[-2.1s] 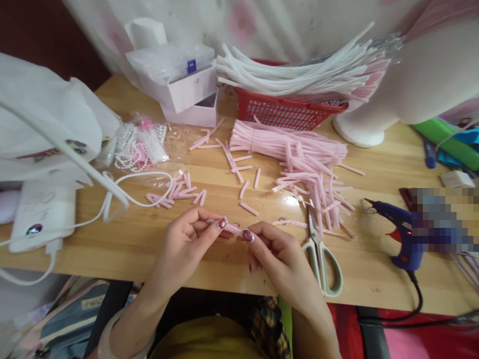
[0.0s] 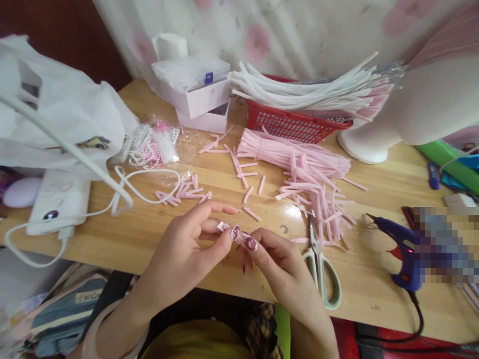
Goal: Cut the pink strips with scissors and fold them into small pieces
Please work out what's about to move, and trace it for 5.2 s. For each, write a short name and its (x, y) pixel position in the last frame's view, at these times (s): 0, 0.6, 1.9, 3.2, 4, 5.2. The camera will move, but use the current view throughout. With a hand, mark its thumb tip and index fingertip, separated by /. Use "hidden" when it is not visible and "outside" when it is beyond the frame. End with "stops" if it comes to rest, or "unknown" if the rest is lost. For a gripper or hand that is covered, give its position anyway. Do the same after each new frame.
scissors with pale green handles: (317, 255) (317, 255) (317, 255) (317, 255) (317, 255) (315, 289)
pink pipe cleaner strip: (242, 238) (238, 234) (249, 237) (251, 222) (248, 231) (256, 223)
thin pink measuring ribbon: (296, 241) (298, 241) (285, 232) stops
left hand: (234, 229)/(236, 215) (232, 224)/(229, 211) (242, 236)/(248, 232) (267, 231)/(250, 232) (254, 233)/(252, 221) (247, 227)/(241, 221)
right hand: (245, 240)/(245, 266) (245, 237)/(240, 258) (253, 231)/(240, 235) (262, 244)/(247, 218) (266, 248)/(244, 228) (320, 339)/(316, 287)

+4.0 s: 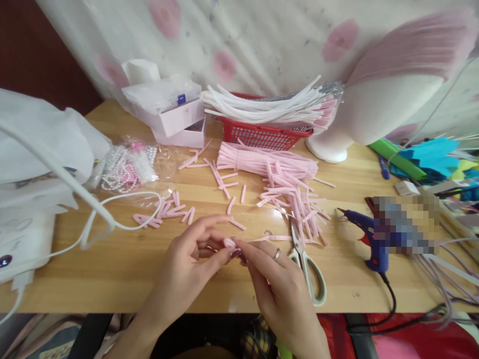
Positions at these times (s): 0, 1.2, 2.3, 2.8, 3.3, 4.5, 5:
scissors with pale green handles: (300, 254) (296, 289) (265, 275) (282, 270) (265, 278) (227, 274) (227, 274)
pink pipe cleaner strip: (231, 243) (236, 235) (251, 253) (244, 246) (178, 212) hidden hidden
pink pipe cleaner offcut: hidden hidden hidden hidden (291, 257) (294, 256) (262, 206)
left hand: (236, 245)/(234, 233) (227, 240)/(222, 234) (246, 250)/(245, 250) (239, 244)/(238, 244) (175, 217)/(176, 211) (174, 216)/(175, 200) (208, 194)/(218, 190)
right hand: (250, 257)/(226, 241) (304, 339)/(298, 287) (250, 290)/(260, 259) (265, 279)/(280, 263) (270, 291)/(264, 264) (305, 259)/(295, 257) (265, 190)/(262, 196)

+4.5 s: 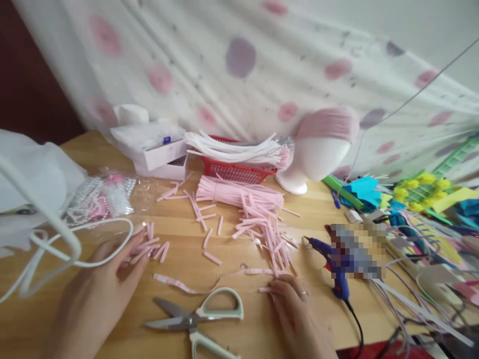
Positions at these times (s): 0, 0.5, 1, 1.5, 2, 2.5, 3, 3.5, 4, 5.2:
pink pipe cleaner strip: (178, 185) (178, 185) (178, 185) (169, 194) (192, 272) (229, 270) (239, 264) (239, 265) (240, 266) (232, 256)
bunch of small folded pink pieces: (144, 246) (144, 246) (144, 246) (144, 246) (144, 246) (144, 246) (137, 245) (138, 248) (124, 258) (81, 270)
pink pipe cleaner offcut: (268, 289) (235, 237) hidden hidden hidden hidden hidden hidden hidden hidden
left hand: (144, 253)/(148, 235) (184, 227)/(195, 222) (172, 229)/(189, 226) (174, 188)/(173, 196) (194, 287)/(194, 299) (106, 278)/(120, 264) (130, 271)/(130, 259) (123, 264)/(135, 263) (102, 279)/(107, 286) (147, 286)/(159, 255)
right hand: (278, 291)/(269, 291) (237, 222)/(236, 228) (199, 220)/(202, 209) (215, 208)/(209, 204) (220, 289)/(200, 271) (224, 279)/(218, 277) (230, 268)/(227, 266) (232, 270)/(227, 267) (232, 272)/(228, 270) (236, 267)/(228, 262)

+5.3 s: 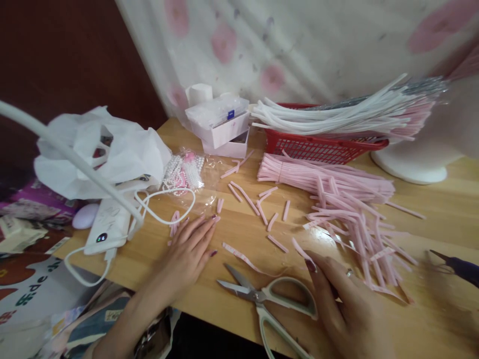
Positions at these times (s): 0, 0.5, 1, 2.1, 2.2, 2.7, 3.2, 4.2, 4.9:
pink pipe cleaner strip: (301, 250) (316, 258) (269, 296) (298, 271) (300, 270) (276, 267) (276, 271) (278, 276) (274, 266)
thin pink measuring ribbon: (281, 273) (281, 273) (287, 271) (270, 260) (268, 256) (337, 289) (349, 290) (294, 274) (354, 289)
left hand: (210, 247)/(220, 225) (204, 241)/(213, 235) (254, 285)/(266, 289) (252, 251)/(256, 257) (254, 249)/(255, 254) (273, 263)/(275, 253) (280, 279)/(285, 262) (275, 269)/(269, 267) (271, 254)/(264, 254)
right hand: (309, 267)/(296, 258) (328, 273)/(318, 266) (285, 297)/(269, 292) (290, 268)/(281, 278) (290, 266)/(282, 268) (291, 285)/(284, 304) (290, 288)/(295, 319) (289, 291)/(280, 261) (284, 270)/(284, 285)

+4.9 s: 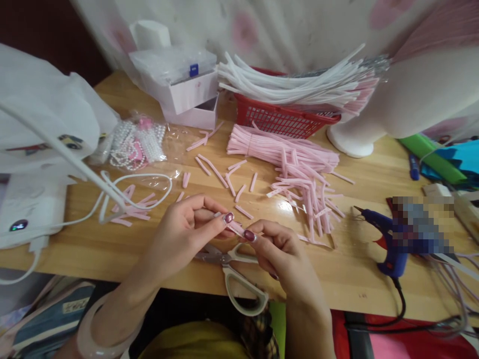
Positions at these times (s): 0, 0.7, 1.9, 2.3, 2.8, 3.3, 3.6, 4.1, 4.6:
pink pipe cleaner strip: (237, 228) (242, 230) (239, 237) (244, 229) (248, 236) (247, 241) (245, 237) (243, 232) (243, 234)
thin pink measuring ribbon: (302, 238) (304, 239) (262, 227) (266, 224) (266, 228) (267, 231) (264, 230) (261, 226) (265, 265)
left hand: (235, 219)/(228, 219) (238, 223)/(224, 223) (232, 219)/(230, 233) (247, 234)/(238, 218) (253, 229)/(243, 232) (248, 229)/(240, 217) (244, 226)/(236, 221) (242, 218)/(233, 218) (241, 222)/(233, 217)
right hand: (246, 231)/(246, 244) (248, 233)/(241, 242) (249, 245)/(248, 253) (254, 239)/(252, 243) (254, 243)/(252, 251) (251, 248)/(248, 256) (251, 244)/(247, 252) (245, 246)/(244, 245) (247, 242)/(243, 249)

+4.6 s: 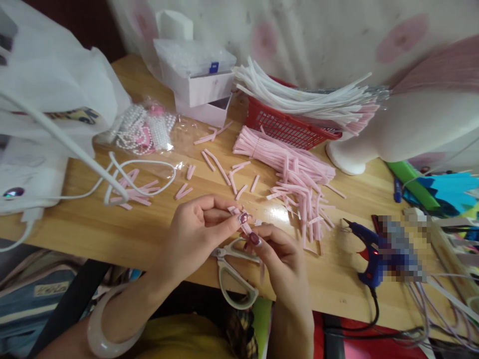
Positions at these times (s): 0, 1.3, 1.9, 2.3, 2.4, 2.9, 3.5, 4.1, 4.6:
scissors with pale green handles: (225, 255) (225, 255) (225, 255) (225, 255) (225, 255) (225, 255) (223, 254) (303, 276) (268, 265)
pink pipe cleaner strip: (246, 227) (274, 224) (256, 221) (249, 216) (246, 221) (239, 227) (230, 189) (245, 190) (281, 232)
thin pink measuring ribbon: (260, 261) (253, 214) stops
left hand: (246, 216)/(239, 211) (236, 206)/(242, 189) (260, 227)/(252, 234) (256, 224)/(250, 211) (253, 224)/(251, 222) (239, 225)/(240, 223) (214, 200)/(204, 198) (224, 207)/(212, 205) (258, 247)/(245, 241)
right hand: (249, 236)/(245, 242) (283, 228)/(292, 209) (263, 234)/(257, 224) (260, 241)/(257, 221) (257, 240)/(260, 224) (253, 238)/(250, 229) (248, 282)/(234, 255) (294, 346)/(280, 277) (265, 335)/(249, 254)

